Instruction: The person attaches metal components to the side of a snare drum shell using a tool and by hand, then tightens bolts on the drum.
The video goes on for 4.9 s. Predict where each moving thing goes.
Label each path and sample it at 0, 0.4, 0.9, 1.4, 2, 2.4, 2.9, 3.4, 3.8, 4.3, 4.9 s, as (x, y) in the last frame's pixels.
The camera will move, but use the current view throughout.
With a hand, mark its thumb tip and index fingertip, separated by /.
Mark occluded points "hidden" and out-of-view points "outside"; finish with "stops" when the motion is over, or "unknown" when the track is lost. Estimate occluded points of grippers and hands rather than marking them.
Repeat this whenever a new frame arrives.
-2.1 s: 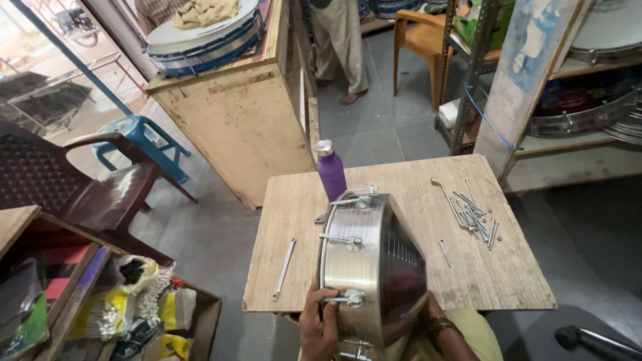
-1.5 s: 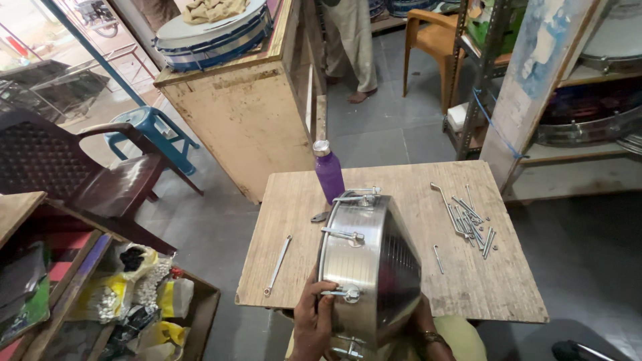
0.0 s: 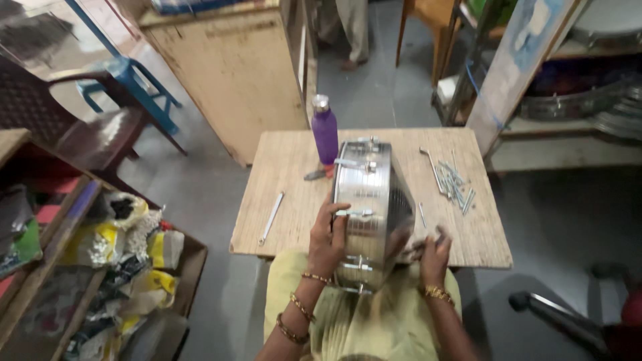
steel snare drum: (369, 214) (366, 206) (369, 206) (369, 208) (366, 203) (366, 207) (362, 205) (364, 211) (348, 203) (395, 199) (388, 196)
purple water bottle: (324, 132) (324, 132) (324, 132) (324, 132) (324, 132) (324, 132) (324, 132) (324, 132) (310, 128) (330, 145) (281, 180)
small steel wrench: (423, 244) (431, 231) (381, 230) (396, 203) (392, 217) (415, 209) (396, 193) (392, 188) (376, 154) (446, 167) hidden
left hand: (340, 218)/(345, 206) (343, 217)/(338, 194) (356, 222)/(336, 207) (353, 230)/(337, 216) (352, 230)/(336, 218) (351, 230)/(335, 225) (349, 230)/(335, 223) (345, 224)/(339, 218) (307, 143)/(295, 131) (331, 115)/(335, 104) (254, 153)/(246, 142)
right hand: (429, 235)/(436, 226) (429, 221)/(441, 205) (386, 247)/(389, 247) (398, 183)/(400, 171) (390, 214)/(396, 202) (406, 206)/(416, 192) (393, 187)/(396, 176) (386, 181)/(384, 170) (376, 170)/(369, 170) (434, 174)/(429, 178) (410, 153)/(410, 157)

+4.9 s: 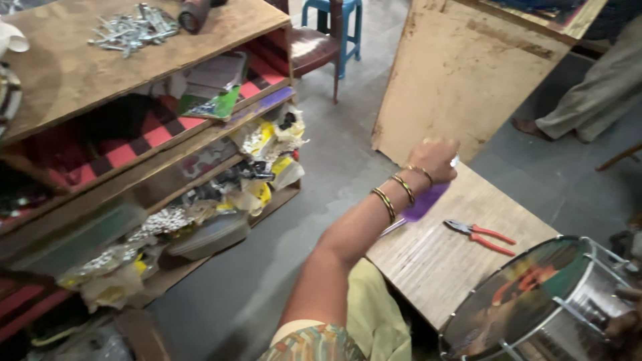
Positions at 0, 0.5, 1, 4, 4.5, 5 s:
steel snare drum: (542, 306) (534, 285) (529, 276) hidden hidden (542, 269)
purple water bottle: (429, 196) (315, 56) outside outside stops
left hand: (449, 167)/(449, 152) (330, 8)/outside outside (235, 8)/(234, 2) (251, 7)/outside (335, 227)/(326, 207)
right hand: (621, 295)/(607, 293) (556, 272)/(549, 274) (526, 247)/(523, 250) unknown

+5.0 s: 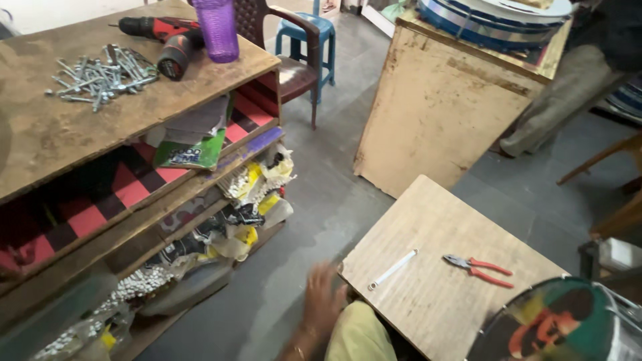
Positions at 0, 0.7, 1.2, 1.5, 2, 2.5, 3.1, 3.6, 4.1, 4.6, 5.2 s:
steel snare drum: (562, 326) outside outside outside outside outside outside outside outside outside outside
left hand: (345, 287)/(333, 265) outside/(601, 344) outside outside outside outside outside outside outside outside outside
right hand: (620, 327)/(621, 316) outside outside outside outside outside outside outside outside outside outside

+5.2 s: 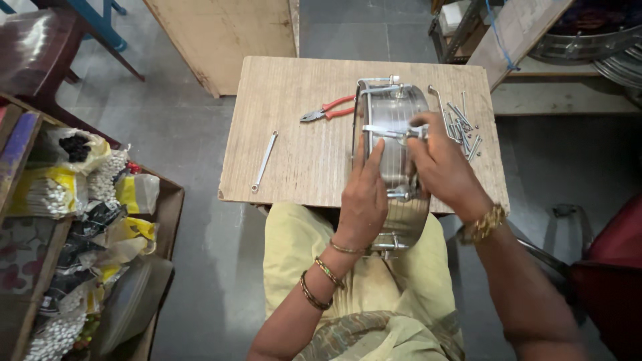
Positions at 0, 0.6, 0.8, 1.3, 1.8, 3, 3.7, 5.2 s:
steel snare drum: (393, 162) (395, 166) (395, 162) (395, 163) (394, 164) (388, 174) (394, 176) (394, 167)
small steel wrench: (416, 150) (426, 204) (427, 155) (429, 206) (421, 153) (435, 207) (459, 192) (417, 147)
left hand: (377, 178)/(379, 139) (377, 178)/(379, 137) (377, 183)/(380, 144) (377, 181)/(378, 140) (376, 183)/(377, 144) (384, 193)/(380, 154) (384, 187)/(380, 148) (380, 181)/(380, 143)
right hand: (412, 143)/(414, 127) (434, 195)/(437, 194) (423, 151)/(428, 130) (436, 205)/(445, 207) (419, 145)/(421, 126) (436, 193)/(432, 199) (455, 179)/(461, 173) (414, 146)/(412, 127)

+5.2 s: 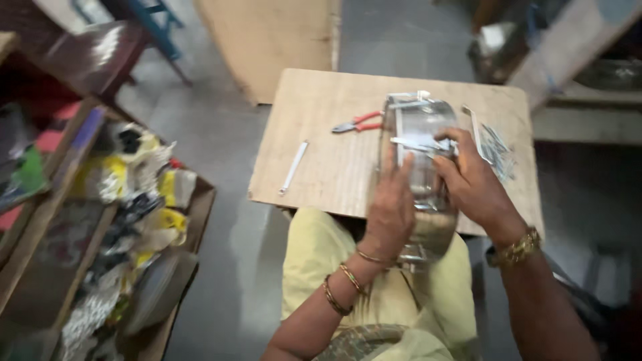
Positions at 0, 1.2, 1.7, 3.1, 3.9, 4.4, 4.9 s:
steel snare drum: (421, 178) (419, 171) (420, 170) (423, 194) stops
small steel wrench: (446, 160) (469, 199) (463, 169) (476, 181) (462, 176) (482, 226) (458, 176)
left hand: (406, 191)/(409, 154) (404, 175)/(404, 138) (402, 190)/(400, 153) (409, 227)/(399, 192) (410, 237)/(405, 201) (407, 229)/(400, 193) (403, 222)/(395, 185)
right hand: (443, 159)/(443, 140) (470, 195)/(487, 191) (456, 164)/(465, 142) (465, 175)/(468, 163) (465, 167)/(470, 150) (485, 217)/(506, 218) (461, 150)/(466, 133)

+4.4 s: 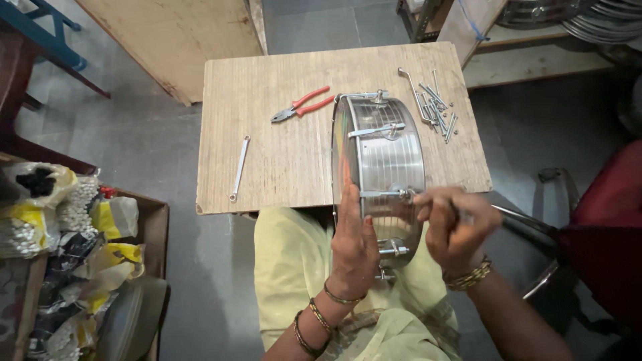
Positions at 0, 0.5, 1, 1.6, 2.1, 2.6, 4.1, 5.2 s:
small steel wrench: (436, 206) (405, 155) (413, 198) (434, 195) (409, 149) (414, 202) (423, 196) (411, 156)
left hand: (366, 219)/(351, 185) (360, 214)/(345, 179) (358, 209)/(340, 175) stops
right hand: (438, 195)/(457, 194) (403, 127)/(405, 109) (420, 197)/(435, 192) (433, 188)/(448, 180) (415, 122)/(420, 96) (420, 201)/(436, 203) (421, 193)/(435, 191) (405, 134)/(407, 113)

